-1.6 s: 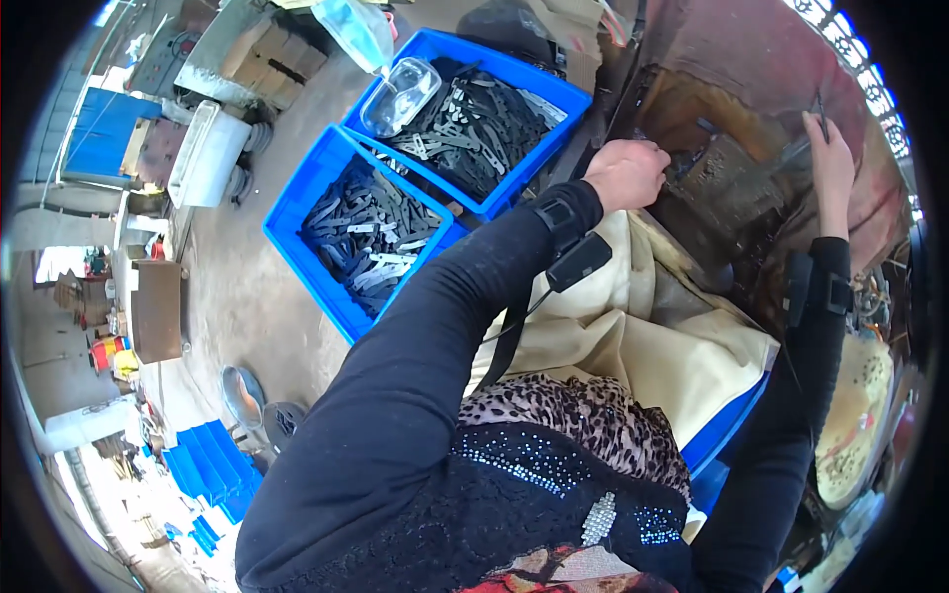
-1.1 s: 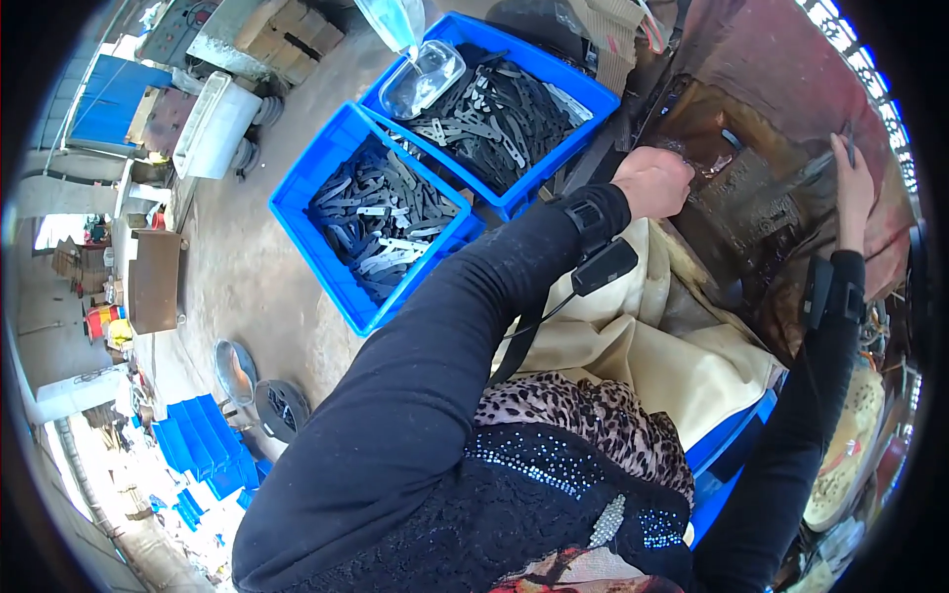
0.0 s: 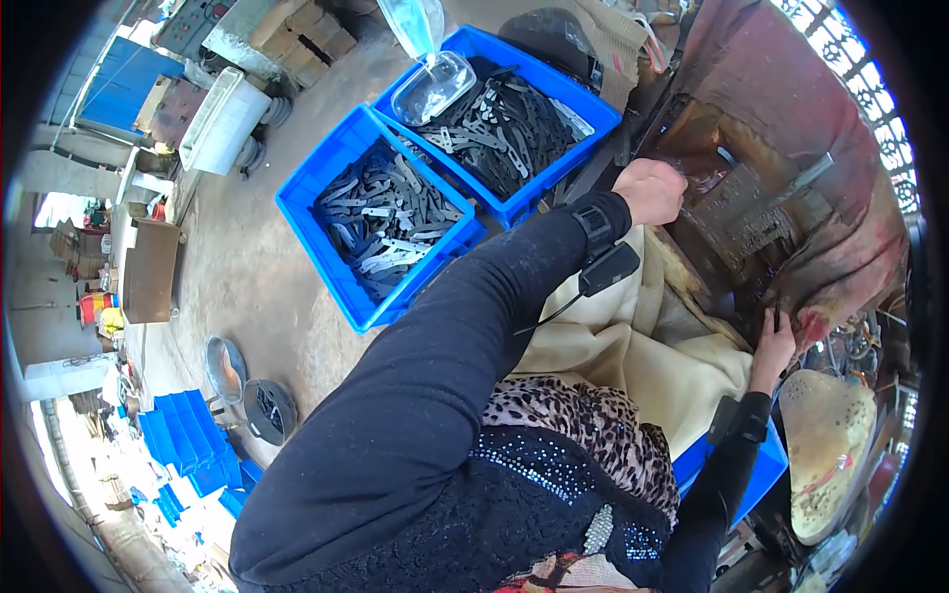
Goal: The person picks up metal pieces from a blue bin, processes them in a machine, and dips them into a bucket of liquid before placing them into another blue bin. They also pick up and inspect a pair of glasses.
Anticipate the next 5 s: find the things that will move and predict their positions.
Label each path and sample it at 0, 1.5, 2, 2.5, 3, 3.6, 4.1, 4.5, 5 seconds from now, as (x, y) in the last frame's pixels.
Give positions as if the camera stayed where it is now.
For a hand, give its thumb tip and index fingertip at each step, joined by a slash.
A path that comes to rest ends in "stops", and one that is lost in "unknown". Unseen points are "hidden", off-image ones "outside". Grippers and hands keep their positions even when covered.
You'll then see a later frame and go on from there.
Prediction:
small stack of dark metal blades: (777, 316) (775, 317) (778, 320) (778, 323) (779, 325) (777, 314) (776, 304) (766, 374) (789, 375)
flat dark metal blade: hidden hidden hidden hidden (476, 119) (716, 180) (716, 194) (716, 198) (710, 190)
left hand: (677, 200)/(670, 197) (675, 196)/(669, 201) (610, 148)/(629, 142) (465, 138)/(467, 136) (472, 133)/(470, 128) (684, 188)/(696, 178) (685, 207)/(716, 193) (682, 204)/(706, 203) (679, 201)/(699, 200)
right hand: (771, 310)/(775, 310) (769, 309)/(774, 310) (771, 311)/(775, 312) (771, 315)/(775, 316) (771, 318)/(776, 318) (771, 308)/(776, 310) (774, 297)/(777, 300) (758, 364)/(760, 369) (777, 364)/(774, 371)

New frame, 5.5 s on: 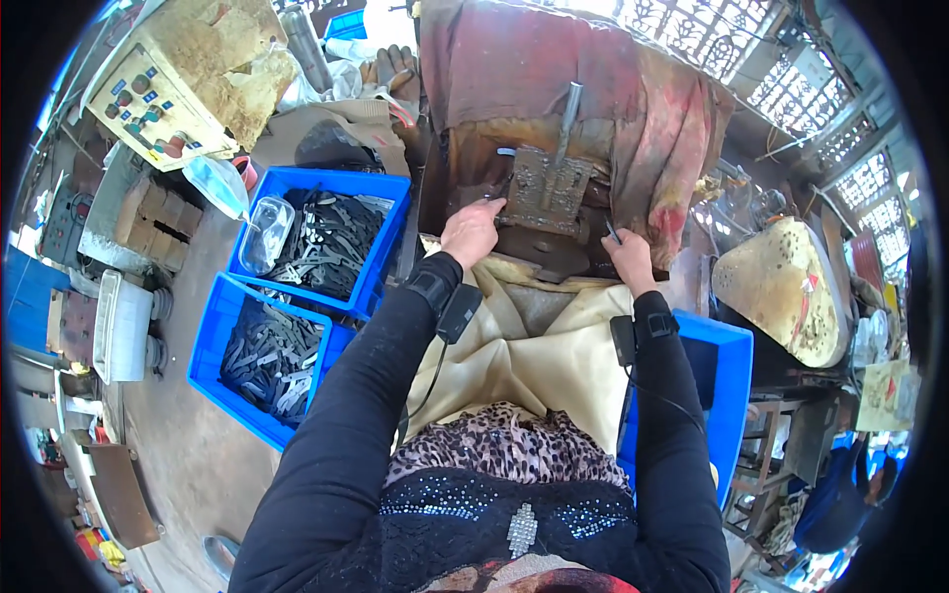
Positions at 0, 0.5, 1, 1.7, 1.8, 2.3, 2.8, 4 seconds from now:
small stack of dark metal blades: (614, 233) (610, 234) (609, 233) (618, 219) (634, 234) (672, 249) (658, 237) hidden
left hand: (485, 223)/(503, 199) (481, 224)/(497, 215) (485, 222)/(495, 219) (473, 217)/(474, 219) (473, 220)/(475, 220) (485, 219)/(475, 219) (493, 224)/(482, 227) (500, 217)/(490, 221)
right hand: (604, 237)/(612, 241) (601, 241)/(610, 243) (601, 241)/(610, 244) (616, 233)/(622, 238) (627, 246)/(634, 249) (663, 264)/(668, 266) (650, 254)/(656, 253) (641, 247)/(647, 236)

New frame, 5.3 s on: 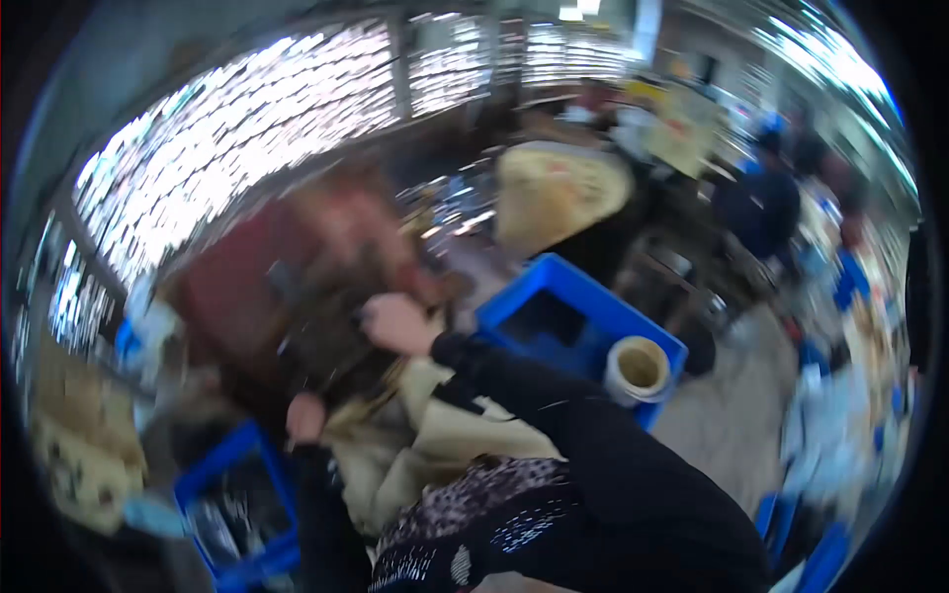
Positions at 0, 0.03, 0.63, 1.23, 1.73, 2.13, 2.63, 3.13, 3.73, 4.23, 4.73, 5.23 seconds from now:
hinged metal clamp plate with lever handle: (319, 329) (319, 329) (319, 329) (319, 329) (319, 329) (319, 329) (319, 329) (324, 339) (346, 373) stops
small stack of dark metal blades: hidden hidden (275, 254) (269, 261) (267, 261) (266, 262) (266, 263) (280, 274) (385, 426) (388, 346) (346, 344) (381, 386)
flat dark metal blade: hidden hidden (314, 382) (317, 385) (317, 387) (316, 386) (315, 387) (296, 387) (303, 376) (300, 358) (304, 359) (308, 360)
left hand: (313, 402)/(313, 405) (316, 403)/(317, 406) (327, 403)/(328, 403) (328, 404)/(331, 405) (325, 408)/(327, 409) (323, 409)/(326, 407) (322, 409)/(324, 409) (306, 397)/(310, 392) (311, 391)/(309, 394) (302, 384)/(301, 392) (345, 381)/(339, 380) (302, 380)/(306, 365)
right hand: (369, 322)/(376, 320) (364, 320)/(371, 319) (270, 265)/(280, 252) (269, 271)/(281, 262) (268, 272)/(279, 265) (268, 272)/(277, 266) (269, 272)/(277, 266) (276, 287)/(285, 278) (397, 428)/(384, 417) (378, 356)/(375, 357) (335, 340)/(334, 339) (377, 404)/(376, 396)

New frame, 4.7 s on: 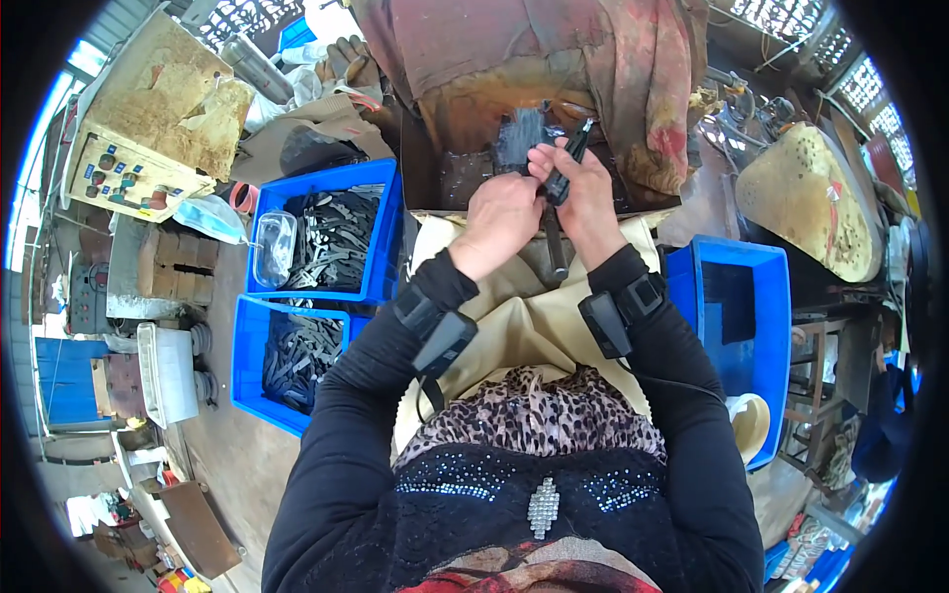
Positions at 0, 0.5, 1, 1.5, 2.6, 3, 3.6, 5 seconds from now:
hinged metal clamp plate with lever handle: (546, 196) (546, 196) (543, 183) (541, 186) (534, 128) (542, 128) (533, 128) (533, 128)
small stack of dark metal blades: (569, 160) (575, 234) (558, 277) (549, 278) (538, 17) (541, 5) (645, 114) (640, 138)
flat dark metal blade: (502, 137) (506, 141) (522, 164) (537, 169) hidden hidden hidden hidden
left hand: (538, 196)/(533, 190) (485, 156)/(500, 144) (490, 167)/(515, 159) (494, 171)/(521, 163) (475, 181)/(474, 176) (478, 180)/(475, 183) (461, 172)/(467, 160) (291, 346)/(287, 348)
right hand: (560, 148)/(558, 145) (557, 250)/(560, 238) (546, 288)/(551, 263) (556, 290)/(550, 265) (531, 32)/(542, 30) (534, 21)/(543, 19) (642, 125)/(640, 126) (618, 136)/(621, 126)

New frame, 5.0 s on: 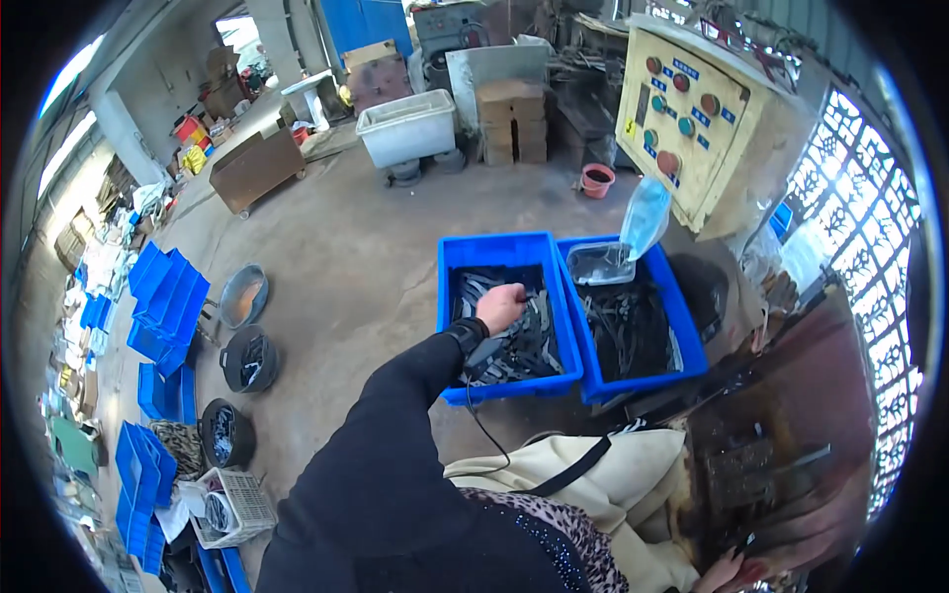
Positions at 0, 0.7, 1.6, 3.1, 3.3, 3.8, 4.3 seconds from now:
flat metal blade with holes: (526, 295) (669, 379) (673, 403) (724, 445) stops
left hand: (523, 305)/(518, 300) (656, 362)/(661, 356) (664, 401)/(672, 404) (706, 444)/(709, 448) stops
right hand: (744, 529)/(751, 527) (728, 548)/(728, 552) stops

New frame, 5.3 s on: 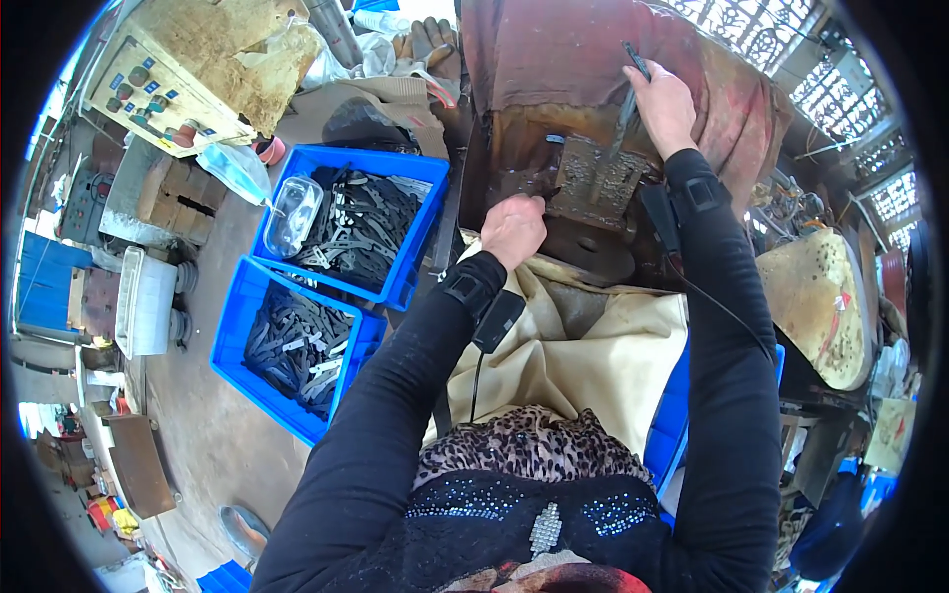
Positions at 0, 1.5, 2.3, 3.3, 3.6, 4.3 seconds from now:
hinged metal clamp plate with lever handle: (602, 175) (602, 175) (602, 175) (599, 186) (597, 222) (594, 192)
small stack of dark metal blades: (639, 62) (633, 58) (632, 58) (648, 108) (610, 296) (634, 140)
flat metal blade with holes: (549, 196) (551, 200) (552, 200) (543, 167) (548, 161) (537, 159)
left hand: (533, 216)/(537, 215) (533, 219)/(538, 219) (533, 220)/(538, 220) (519, 197)/(533, 187) (528, 191)/(544, 176) (516, 199)/(529, 174)
right hand: (628, 69)/(643, 66) (624, 68)/(631, 71) (624, 67)/(631, 71) (634, 121)/(642, 122) (600, 301)/(609, 283) (627, 153)/(636, 143)

